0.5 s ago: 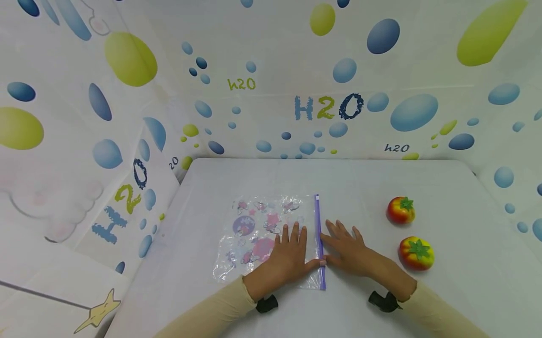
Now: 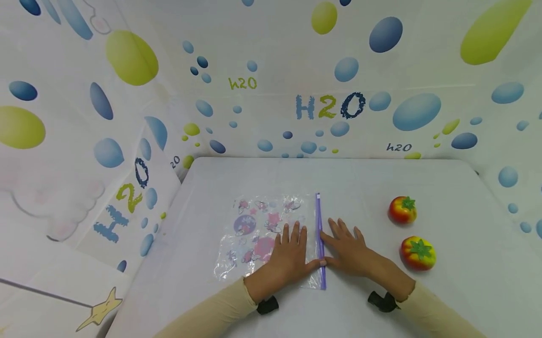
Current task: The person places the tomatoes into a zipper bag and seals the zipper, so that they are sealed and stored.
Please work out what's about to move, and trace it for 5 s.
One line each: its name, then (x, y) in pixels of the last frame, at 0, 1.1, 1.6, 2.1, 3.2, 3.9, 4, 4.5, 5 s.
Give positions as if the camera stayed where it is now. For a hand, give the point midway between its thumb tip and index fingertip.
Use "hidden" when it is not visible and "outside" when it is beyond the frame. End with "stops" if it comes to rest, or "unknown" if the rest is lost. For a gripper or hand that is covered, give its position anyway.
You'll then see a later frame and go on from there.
left hand: (307, 244) (293, 243) (288, 241) (282, 241) stops
right hand: (315, 248) (312, 246) (313, 247) (313, 245) (313, 242) (343, 225) (348, 224) (379, 226) (401, 231)

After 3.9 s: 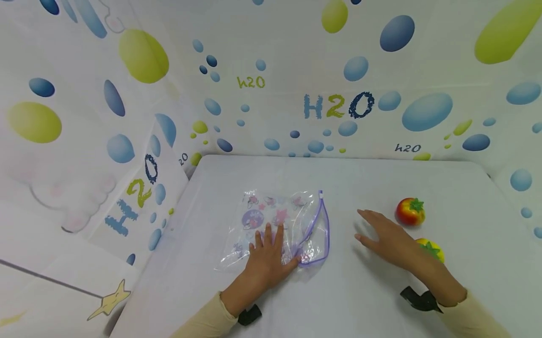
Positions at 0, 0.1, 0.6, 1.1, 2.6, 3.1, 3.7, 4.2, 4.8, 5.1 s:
yellow-red tomato: (429, 252) (429, 252) (429, 252) (429, 252) (427, 257) (426, 256) (422, 252) (407, 244) (389, 239) (374, 238)
right hand: (349, 225) (354, 224) (386, 228) (408, 233) (428, 262) (428, 261) (423, 253) (409, 247) (389, 243) (374, 240)

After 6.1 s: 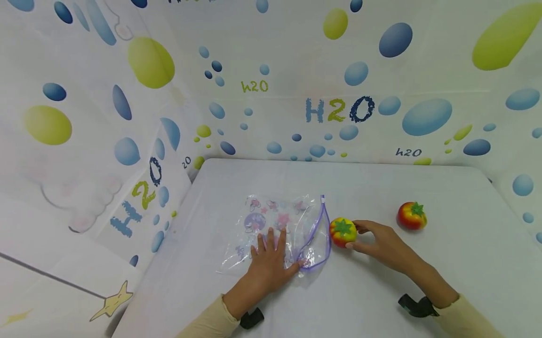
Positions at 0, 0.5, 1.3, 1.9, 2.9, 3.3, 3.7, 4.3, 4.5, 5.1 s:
yellow-red tomato: (343, 232) (331, 233) (317, 233) (311, 229) (298, 218) (293, 214) (288, 211) stops
right hand: (343, 234) (329, 235) (315, 234) (312, 238) (305, 230) (303, 226) (297, 224) (297, 228) (305, 234) (335, 216)

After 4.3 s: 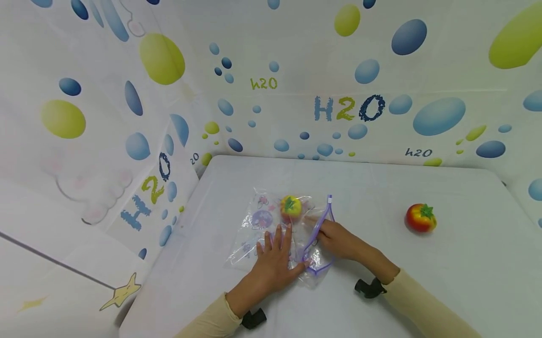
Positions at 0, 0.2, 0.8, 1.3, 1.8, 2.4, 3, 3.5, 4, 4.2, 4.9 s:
right hand: (303, 227) (311, 233) (342, 216) (375, 204) (405, 205) (420, 215) (423, 219) (423, 219) (421, 219) stops

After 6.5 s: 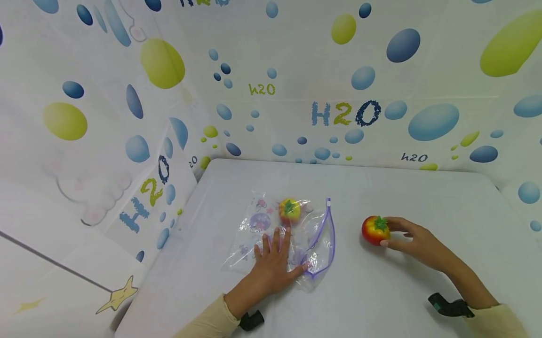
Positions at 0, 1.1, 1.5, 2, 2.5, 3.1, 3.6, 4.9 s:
red tomato with green stem: (376, 230) (339, 242) (328, 242) (321, 240) (315, 235) (311, 226) stops
right hand: (375, 230) (337, 242) (325, 242) (319, 240) (313, 238) (314, 237) (313, 237) (331, 246)

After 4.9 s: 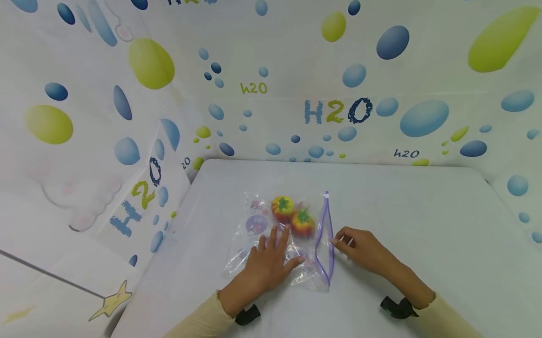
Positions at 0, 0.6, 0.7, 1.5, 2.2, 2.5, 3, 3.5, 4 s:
clear zipper bag with purple seal: (282, 240) (286, 240) (287, 239) (289, 245) (297, 254) (299, 256) (299, 256) (301, 255) (305, 260)
yellow-red tomato: (283, 208) (283, 208) (283, 208) (281, 214) (274, 233) (274, 239) (272, 245) (272, 246) (276, 252)
left hand: (288, 241) (291, 204) (295, 198) (301, 193) (274, 199) (267, 202) (260, 204) (255, 205) (254, 213)
right hand: (326, 244) (329, 276) (328, 280) (336, 279) (349, 233) (348, 223) (342, 221) (342, 217) (344, 217)

